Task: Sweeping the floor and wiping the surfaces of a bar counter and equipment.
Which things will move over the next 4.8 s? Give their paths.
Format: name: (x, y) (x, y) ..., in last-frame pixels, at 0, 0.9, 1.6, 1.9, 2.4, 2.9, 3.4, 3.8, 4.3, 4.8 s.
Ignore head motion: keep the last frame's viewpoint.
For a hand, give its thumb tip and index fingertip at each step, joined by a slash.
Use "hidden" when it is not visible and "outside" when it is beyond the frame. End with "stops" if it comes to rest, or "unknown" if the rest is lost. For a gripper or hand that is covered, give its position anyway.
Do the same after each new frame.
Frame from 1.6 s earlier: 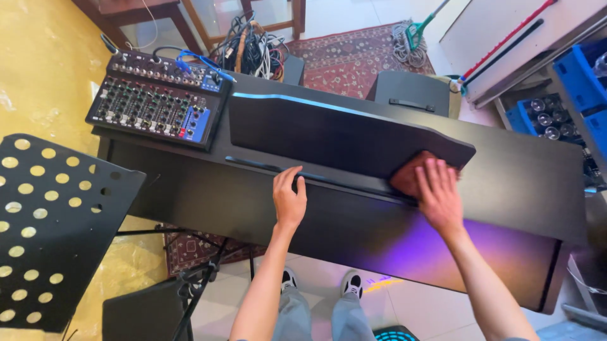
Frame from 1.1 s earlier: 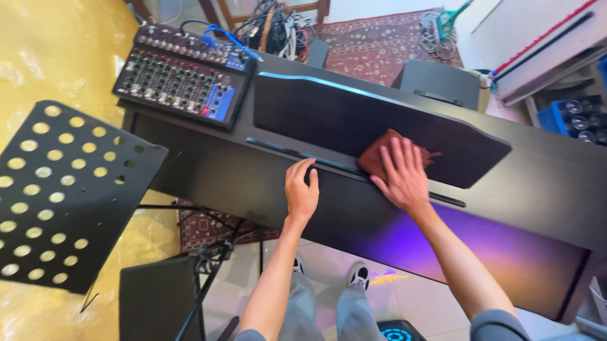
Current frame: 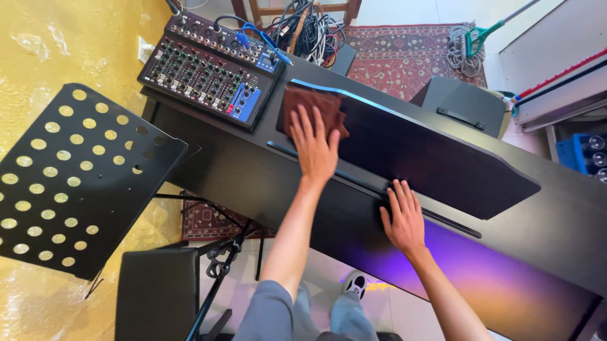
brown cleaning cloth: (313, 112) (476, 145) (455, 141) (369, 107) (305, 104) (437, 158) (452, 193) (342, 158) (300, 178) (353, 203)
left hand: (338, 131)/(315, 106) (490, 167)/(505, 151) (450, 149)/(480, 136) (371, 113)/(389, 95) (317, 113)/(302, 96) (435, 177)/(446, 157) (434, 207)/(456, 198) (340, 172)/(347, 158) (310, 196)/(303, 174) (352, 223)/(347, 206)
right hand: (382, 207)/(389, 188) (419, 225)/(431, 206) (425, 227)/(437, 210) (426, 225)/(437, 210) (424, 224)/(437, 209) (459, 235)/(468, 221) (503, 249)/(512, 237) (473, 237)/(478, 224) (429, 228)/(430, 216) (356, 224)/(348, 211)

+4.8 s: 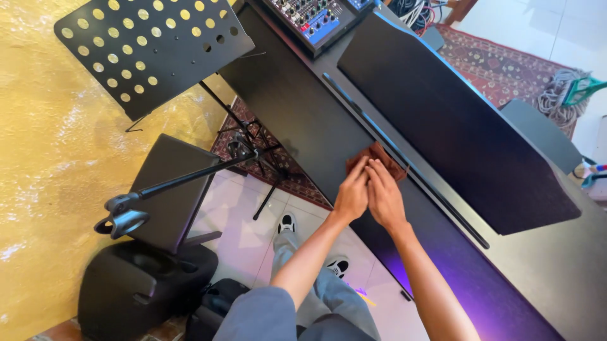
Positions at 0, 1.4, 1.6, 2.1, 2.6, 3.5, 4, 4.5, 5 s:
brown cleaning cloth: (377, 163) (336, 121) (302, 89) (288, 34) (295, 51) (342, 111) (367, 141) (396, 167) (403, 167)
left hand: (366, 182)/(370, 164) (341, 139)/(335, 117) (304, 90)/(291, 79) (285, 34)/(277, 24) (292, 55)/(300, 59) (347, 108)/(329, 101) (369, 141)/(368, 142) (398, 169)/(391, 165) (399, 167)/(393, 166)
right hand: (370, 182)/(369, 167) (367, 137)/(370, 124) (371, 139)/(372, 126) (352, 115)/(353, 103) (350, 109)/(352, 97) (393, 142)/(395, 131) (398, 160)/(402, 149) (392, 192)/(395, 189) (402, 178)/(402, 172)

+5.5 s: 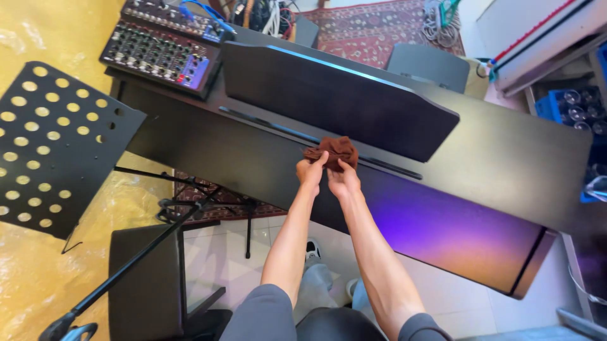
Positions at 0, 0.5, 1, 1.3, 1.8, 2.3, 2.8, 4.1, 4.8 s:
brown cleaning cloth: (334, 152) (373, 166) (424, 185) (457, 195) (512, 213) (529, 234) (554, 238) (471, 233) (382, 181)
left hand: (327, 152)/(324, 154) (368, 167)/(363, 168) (420, 187)/(415, 186) (453, 197)/(448, 195) (510, 215)/(503, 213) (523, 240)/(518, 236) (474, 259)/(472, 257) (362, 187)/(366, 186) (309, 176)/(312, 174)
right hand: (340, 159)/(340, 152) (376, 175)/(377, 168) (427, 194)/(426, 189) (459, 204)/(457, 201) (509, 222)/(506, 215) (524, 245)/(521, 238) (551, 242)/(591, 245) (463, 243)/(494, 232) (367, 192)/(389, 170)

